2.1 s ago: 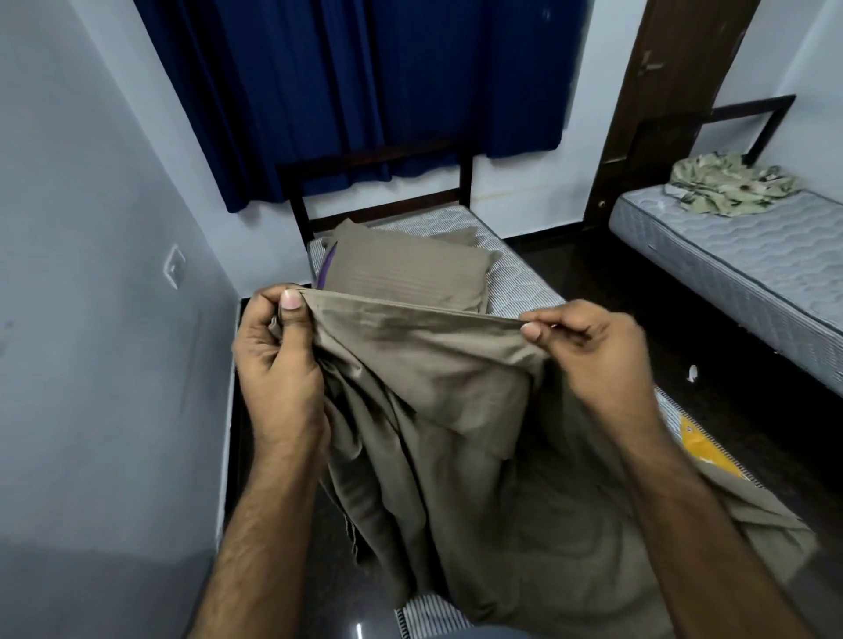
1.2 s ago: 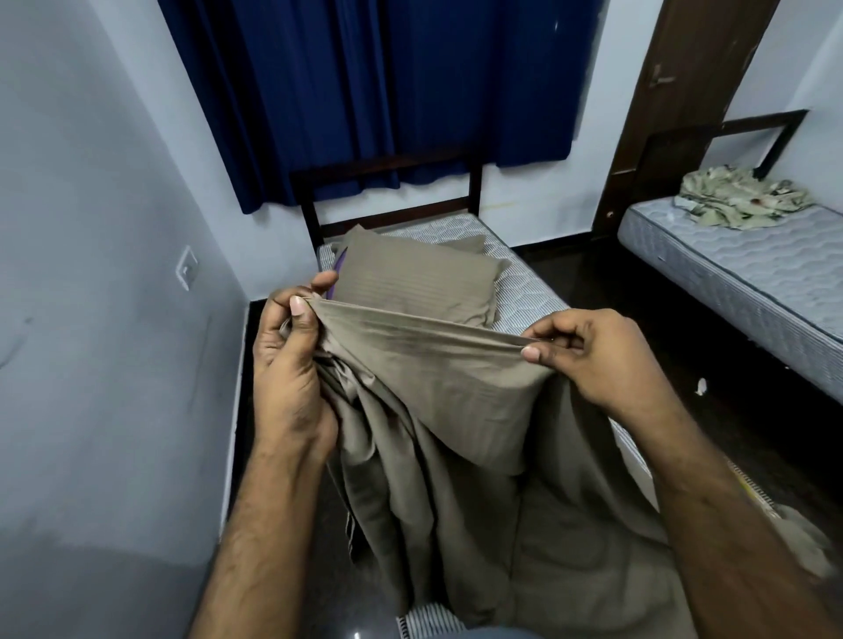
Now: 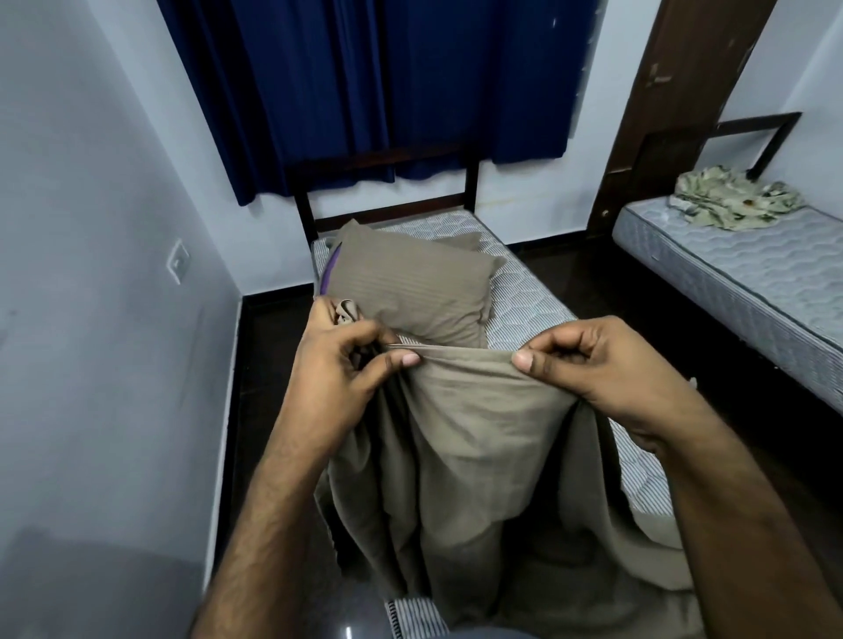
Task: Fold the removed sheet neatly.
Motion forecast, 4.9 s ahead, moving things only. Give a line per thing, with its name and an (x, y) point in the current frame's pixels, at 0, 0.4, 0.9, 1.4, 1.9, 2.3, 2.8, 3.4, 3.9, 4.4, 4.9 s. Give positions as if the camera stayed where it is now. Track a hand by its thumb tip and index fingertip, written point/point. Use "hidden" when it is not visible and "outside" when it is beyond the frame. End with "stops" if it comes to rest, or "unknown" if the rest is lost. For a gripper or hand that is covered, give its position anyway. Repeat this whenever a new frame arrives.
olive-brown bed sheet: (481, 487) (492, 503) (491, 506) (493, 517) (497, 522) (497, 518) (478, 510) (475, 476) (470, 490) (476, 506) (478, 503)
left hand: (423, 351)/(400, 349) (482, 373)/(435, 375) (457, 353)/(470, 317) (490, 390)/(474, 338) (462, 362)/(451, 354) (451, 338)/(446, 331) (424, 320)/(420, 315) (393, 287)/(385, 281) (401, 280)/(389, 279) (414, 293)/(400, 292) (397, 307)/(387, 306)
right hand: (518, 365)/(516, 367) (493, 359)/(487, 357) (468, 352)/(467, 358) (480, 360)/(490, 357) (471, 405)/(467, 373) (474, 371)/(468, 336) (455, 394)/(438, 354) (479, 364)/(496, 313) (461, 382)/(448, 374) (464, 383)/(467, 362) (531, 316)/(555, 320)

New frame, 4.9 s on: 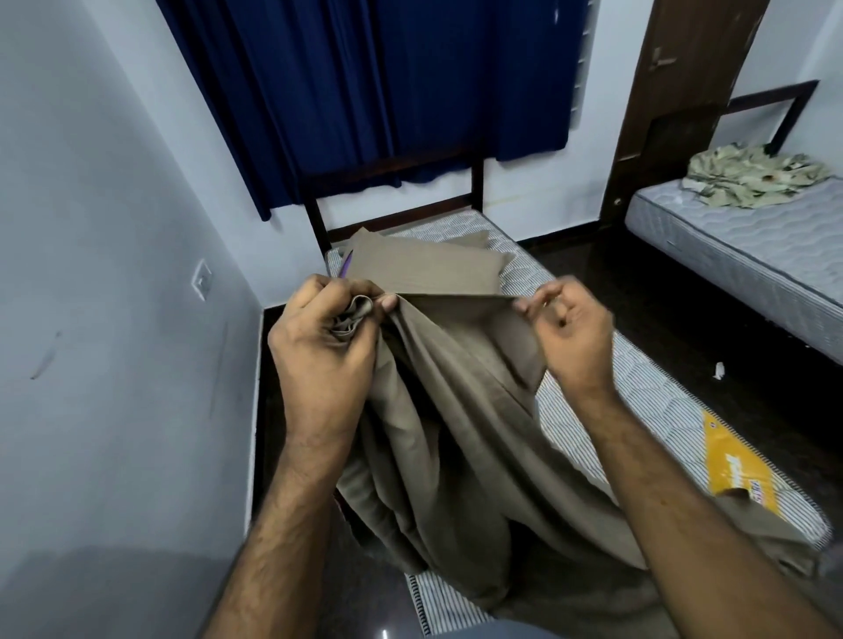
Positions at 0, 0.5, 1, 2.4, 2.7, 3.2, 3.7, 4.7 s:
olive-brown bed sheet: (472, 472) (474, 469) (471, 466) (476, 469) (470, 472) (474, 479) (465, 482) (457, 449)
left hand: (384, 294)/(375, 295) (362, 276)/(356, 276) (364, 269)/(356, 270) (375, 277)/(366, 277) (368, 276)/(360, 276) (373, 275)/(366, 275) (355, 281)/(347, 282) (325, 290)/(306, 305)
right hand: (517, 299)/(539, 301) (494, 378)/(526, 388) (495, 353)/(493, 353) (477, 374)/(469, 361) (468, 384)/(464, 375) (452, 396)/(450, 378) (453, 393)/(451, 387) (545, 307)/(532, 301)

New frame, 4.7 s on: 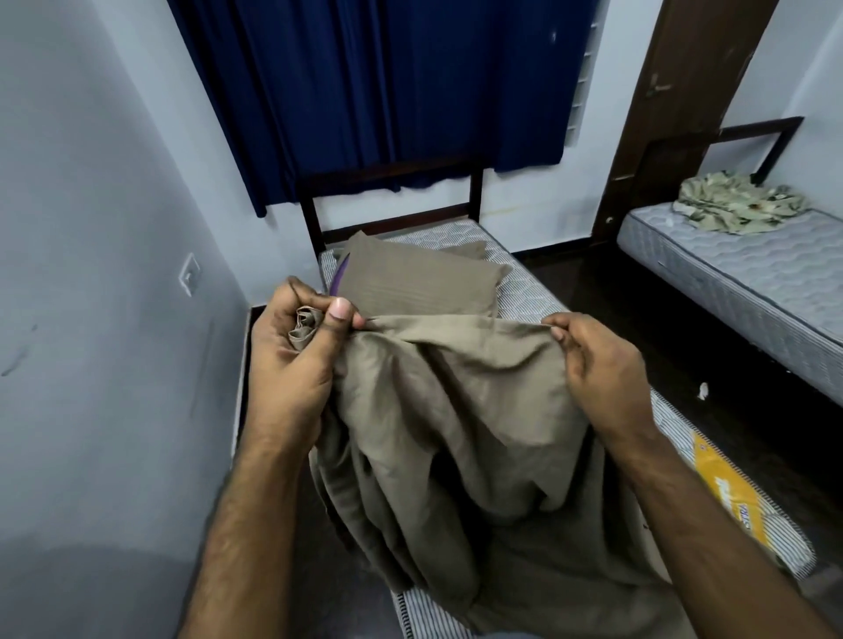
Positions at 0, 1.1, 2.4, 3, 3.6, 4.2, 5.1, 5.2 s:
olive-brown bed sheet: (477, 477) (483, 503) (503, 516) (513, 516) (510, 522) (531, 504) (522, 528) (522, 534)
left hand: (347, 303)/(327, 318) (402, 359)/(352, 376) (471, 360)/(443, 373) (461, 319)/(445, 350) (450, 320)/(444, 346) (462, 341)/(429, 373) (468, 374)/(424, 394) (473, 368)/(436, 395)
right hand: (566, 329)/(552, 322) (517, 368)/(505, 371) (483, 364)/(470, 354) (507, 376)/(509, 369) (501, 383)/(481, 388) (539, 357)/(534, 361) (530, 403)/(523, 413) (523, 411)/(518, 426)

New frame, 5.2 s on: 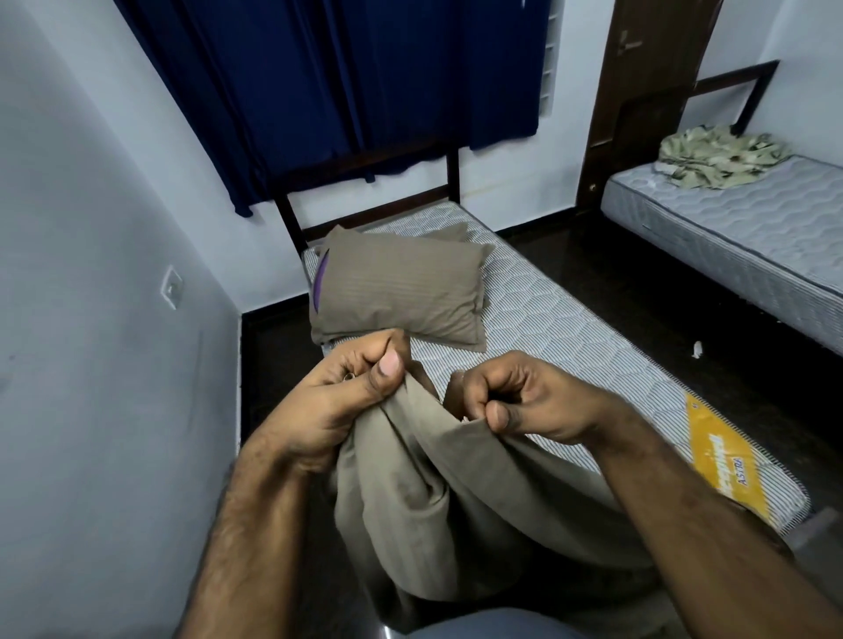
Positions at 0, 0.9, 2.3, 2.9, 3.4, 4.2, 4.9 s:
olive-brown bed sheet: (474, 520) (467, 515) (458, 485) (426, 485) (399, 505) (422, 515) (435, 519)
left hand: (413, 360)/(387, 389) (409, 339)/(389, 376) (376, 307)/(355, 352) (295, 323)/(294, 360) (262, 359)/(260, 391) (401, 397)/(359, 392) (404, 343)/(371, 346)
right hand: (469, 397)/(470, 411) (459, 422)/(468, 430) (452, 322)/(474, 358) (416, 331)/(456, 351) (386, 347)/(418, 364) (384, 376)/(372, 378) (447, 431)/(456, 436)

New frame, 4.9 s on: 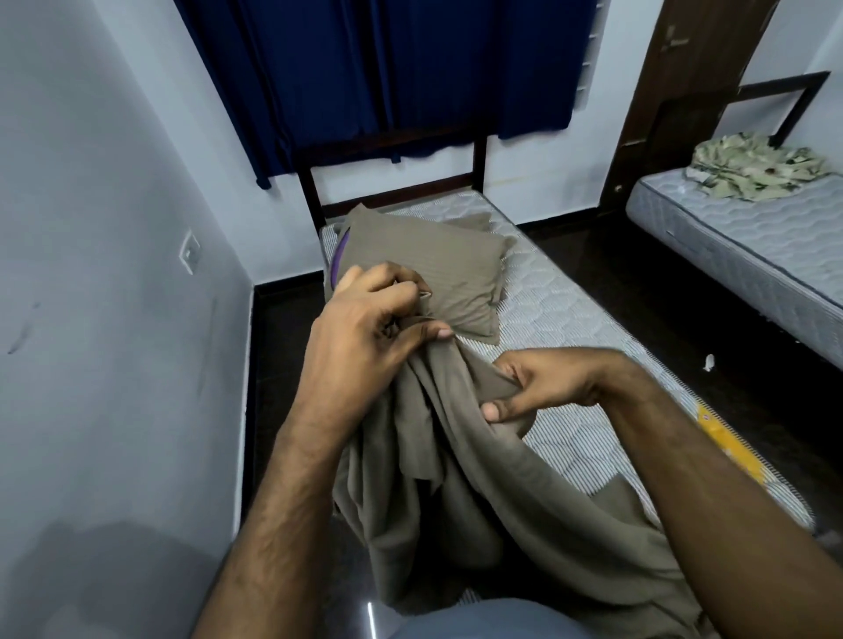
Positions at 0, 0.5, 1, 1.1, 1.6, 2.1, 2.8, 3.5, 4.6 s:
olive-brown bed sheet: (468, 501) (545, 350) (521, 353) (517, 356) (520, 363) (512, 373) (515, 395) (518, 409) (511, 388)
left hand: (452, 322)/(416, 323) (525, 39)/(481, 76) (509, 61)/(466, 86) (493, 68)/(452, 92) (479, 118)/(439, 138) (493, 131)/(456, 151) (557, 208)/(516, 195) (548, 254)/(513, 220) (556, 162)/(495, 154)
right hand: (481, 416)/(488, 422) (652, 184)/(661, 181) (549, 310)/(533, 314) (576, 291)/(562, 312) (628, 208)/(623, 207) (588, 287)/(575, 308) (580, 210)/(572, 183) (549, 255)/(523, 272) (554, 320)/(538, 305)

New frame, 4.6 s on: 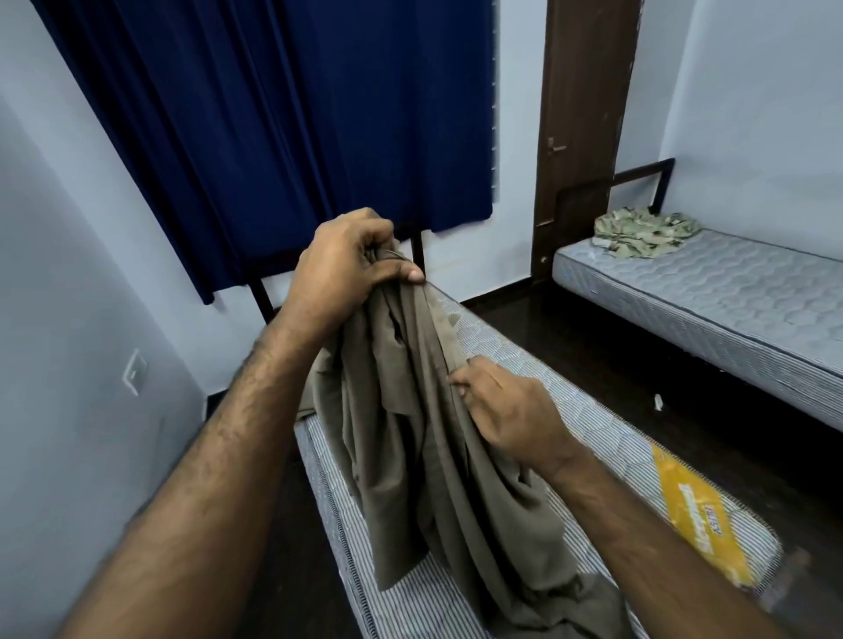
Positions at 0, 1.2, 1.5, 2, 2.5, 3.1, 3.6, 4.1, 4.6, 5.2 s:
olive-brown bed sheet: (435, 455) (410, 487) (417, 469) (420, 470) (432, 474) (434, 482) (434, 505) (438, 503) (447, 516) (444, 514)
left hand: (430, 267)/(389, 264) (394, 298)/(348, 294) (362, 293)/(321, 311) (346, 283)/(316, 305) (313, 311)/(298, 329) (301, 328)/(283, 348) (376, 391)/(350, 345) (372, 384)/(331, 407) (403, 417)/(381, 377) (350, 390)/(374, 379)
right hand: (467, 387)/(451, 376) (408, 439)/(456, 448) (445, 379)/(482, 403) (472, 399)/(496, 444) (503, 360)/(526, 394) (509, 372)/(503, 372) (530, 349)/(521, 356) (524, 358)/(532, 365) (471, 348)/(465, 359) (462, 372)/(456, 381)

